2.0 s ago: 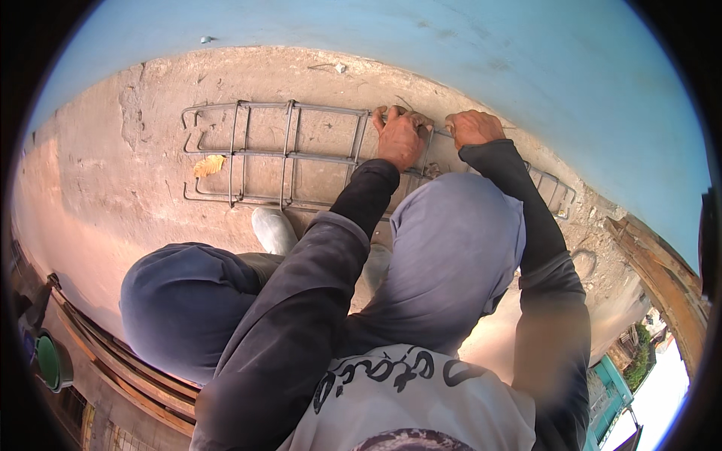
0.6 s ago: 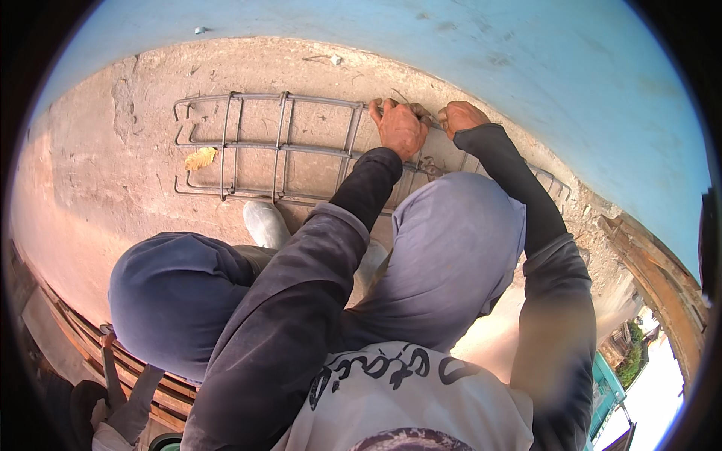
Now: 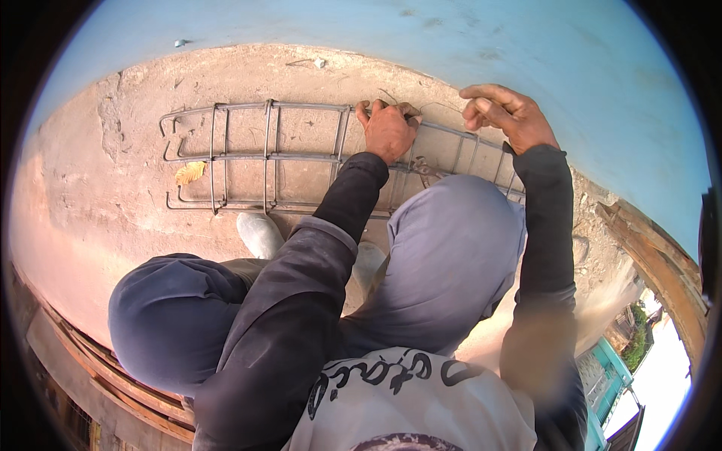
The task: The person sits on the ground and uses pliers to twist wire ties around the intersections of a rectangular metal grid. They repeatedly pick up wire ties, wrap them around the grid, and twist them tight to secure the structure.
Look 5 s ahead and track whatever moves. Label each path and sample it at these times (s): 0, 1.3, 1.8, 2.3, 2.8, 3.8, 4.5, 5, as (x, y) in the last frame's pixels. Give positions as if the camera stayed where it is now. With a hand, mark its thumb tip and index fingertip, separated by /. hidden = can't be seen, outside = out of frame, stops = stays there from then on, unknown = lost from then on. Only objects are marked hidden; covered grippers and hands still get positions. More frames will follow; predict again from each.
pliers with red and black handles: (424, 171) (485, 161) (470, 120) (466, 118) (461, 124) (488, 126) (493, 125) (495, 127)
left hand: (420, 123)/(413, 118) (426, 131)/(414, 121) (427, 132)/(414, 120) (427, 133)/(420, 123) (429, 131)/(425, 109) (490, 129)/(495, 106) (486, 128)/(488, 105) (491, 131)/(493, 117)
right hand: (480, 109)/(467, 100) (492, 180)/(480, 151) (493, 127)/(461, 107) (488, 122)/(455, 106) (478, 144)/(472, 124) (506, 129)/(517, 124) (513, 116)/(506, 98) (504, 144)/(510, 138)

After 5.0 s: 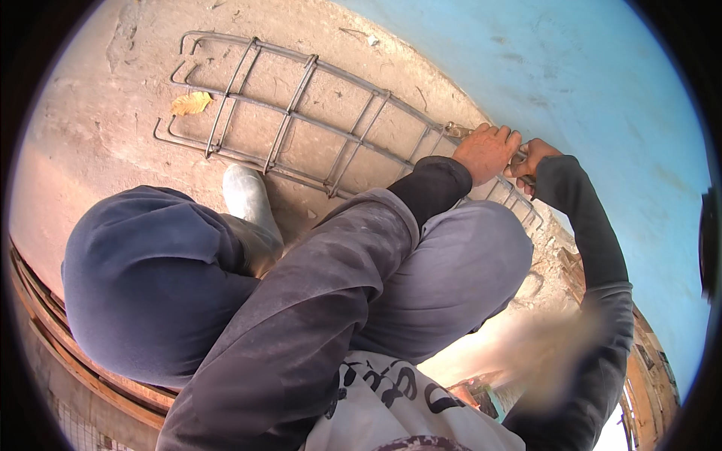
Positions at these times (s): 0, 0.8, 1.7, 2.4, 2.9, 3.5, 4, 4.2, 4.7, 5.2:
pliers with red and black handles: (508, 152) (510, 136) (503, 150) (483, 159) (479, 174) (485, 147) (479, 154) (484, 159) (483, 156) (473, 177)
short wire tie: hidden hidden hidden (436, 101) (483, 131) (450, 116) (455, 116) (460, 115) (460, 110) (484, 132)
left hand: (501, 154)/(507, 143) (498, 147)/(503, 132) (492, 162)/(506, 152) (452, 87)/(441, 94) (487, 126)/(476, 117) (459, 112)/(443, 120) (462, 106)/(449, 114) (467, 107)/(455, 113) (468, 107)/(456, 113) (482, 132)/(469, 133)
right hand: (511, 170)/(516, 166) (517, 153)/(522, 147) (506, 164)/(514, 167) (499, 188)/(495, 167) (481, 205)/(483, 186) (510, 173)/(496, 151) (482, 172)/(499, 184) (485, 180)/(498, 191) (492, 174)/(498, 190) (468, 198)/(468, 195)

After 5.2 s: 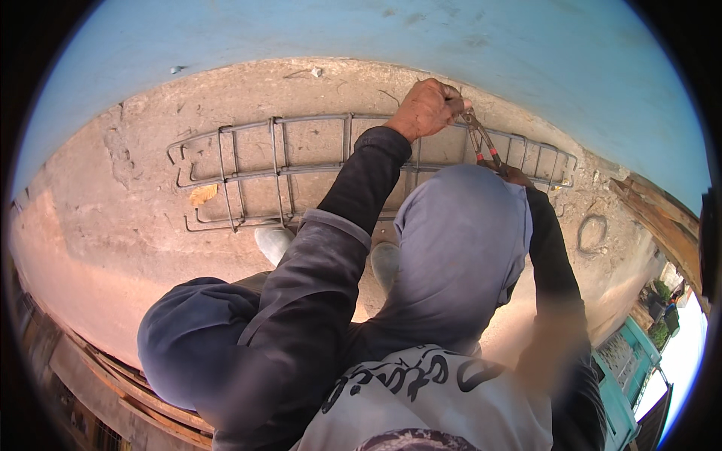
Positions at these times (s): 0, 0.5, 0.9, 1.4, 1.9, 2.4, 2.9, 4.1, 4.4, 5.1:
pliers with red and black handles: (484, 149) (426, 162) (391, 173) (402, 146) stops
short wire tie: (463, 103) (405, 82) (423, 116) (440, 90) (434, 129) (512, 194) (497, 180) (465, 124) (469, 126) (463, 122)
left hand: (459, 104)/(451, 111) (415, 73)/(407, 79) (440, 109)/(431, 117) (456, 79)/(451, 89) (442, 97)/(438, 111) (474, 129)/(467, 118) (464, 122)/(459, 117) (467, 136)/(468, 126) (465, 134)/(461, 124) (453, 123)/(451, 121)
right hand: (487, 172)/(487, 168) (458, 194)/(463, 189) (448, 194)/(454, 188) (435, 113)/(435, 105) (428, 152)/(430, 141) (512, 200)/(504, 200) (497, 185)/(493, 185) (470, 126)/(473, 133) stops

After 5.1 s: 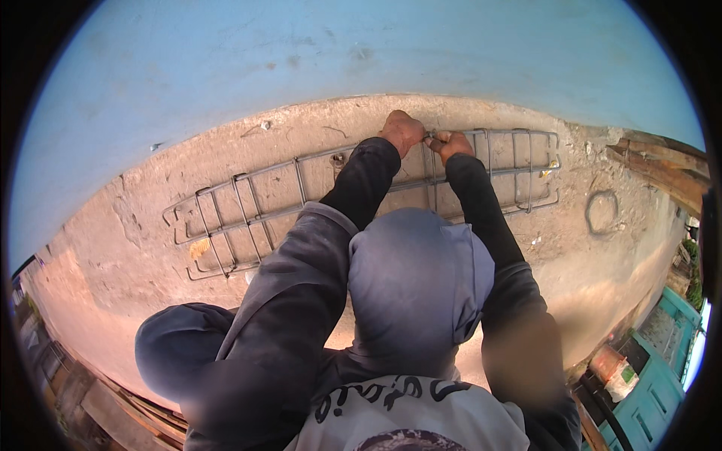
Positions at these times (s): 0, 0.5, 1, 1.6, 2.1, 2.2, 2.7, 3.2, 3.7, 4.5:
pliers with red and black handles: (337, 165) (337, 165) (337, 165) (337, 165) (337, 165) (337, 165) (337, 165) (361, 197) (354, 199) (372, 306)
short wire tie: (429, 138) (443, 143) (442, 131) (443, 134) (446, 133) (446, 135) (445, 135) hidden hidden hidden
left hand: (420, 141)/(419, 140) (432, 140)/(439, 129) (429, 142)/(437, 137) (431, 143)/(423, 122) (431, 147)/(428, 128) (431, 148)/(429, 127) (429, 147)/(427, 129) (359, 173)/(347, 171) (359, 185)/(358, 188) (231, 334)/(245, 331)
right hand: (433, 143)/(441, 141) (441, 153)/(444, 148) (455, 135)/(447, 131) (451, 127)/(453, 129) (458, 128)/(453, 126) (457, 127)/(449, 119) (450, 137)/(456, 134) (390, 170)/(397, 164) (364, 182)/(381, 182) (400, 320)/(393, 292)

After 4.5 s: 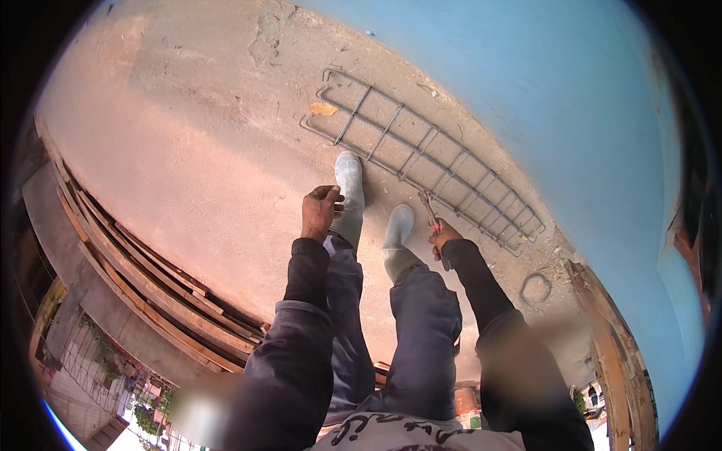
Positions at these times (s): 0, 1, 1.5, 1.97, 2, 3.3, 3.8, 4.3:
pliers with red and black handles: (435, 225) (445, 365) (400, 379) (405, 382) (408, 382) (512, 337) (479, 283) (468, 256)
left hand: (339, 190)/(339, 192) (257, 333)/(255, 321) (213, 301)/(215, 285) (217, 287)/(221, 272) (220, 287)/(223, 273) (415, 329)/(413, 317) (467, 310)/(463, 303) (456, 326)/(452, 323)
right hand: (430, 241)/(430, 226) (436, 372)/(438, 363) (392, 389)/(394, 376) (400, 390)/(399, 377) (403, 390)/(402, 377) (508, 362)/(518, 338) (475, 296)/(480, 279) (492, 278)/(490, 278)

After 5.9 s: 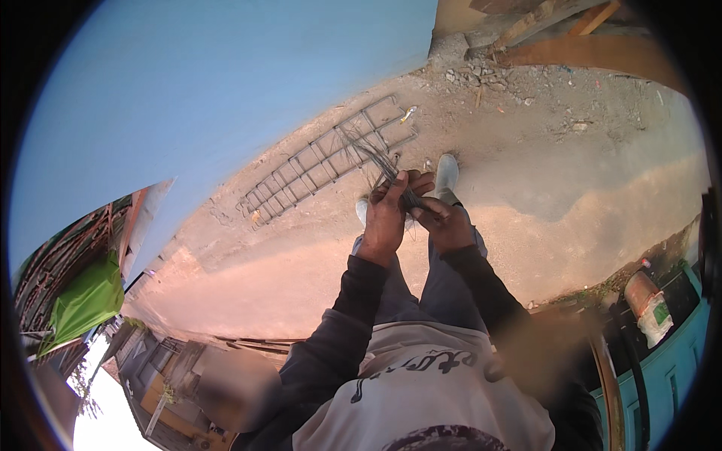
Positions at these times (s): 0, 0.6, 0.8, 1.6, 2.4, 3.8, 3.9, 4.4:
coil of tie wire: (397, 186) (363, 201) (370, 199) (396, 194) hidden (562, 103) stops
long thin wire strands: hidden hidden hidden hidden (347, 151) (378, 129) (313, 147) (163, 264)
left hand: (405, 173)/(422, 177) (311, 242)/(331, 239) (316, 256)/(332, 249) (359, 243)/(369, 243) (337, 180)/(337, 181) (402, 160)/(419, 168) (341, 172)/(363, 173) (188, 291)/(201, 274)
right hand: (416, 213)/(414, 203) (357, 260)/(359, 248) (359, 272)/(362, 258) (383, 289)/(382, 286) unknown

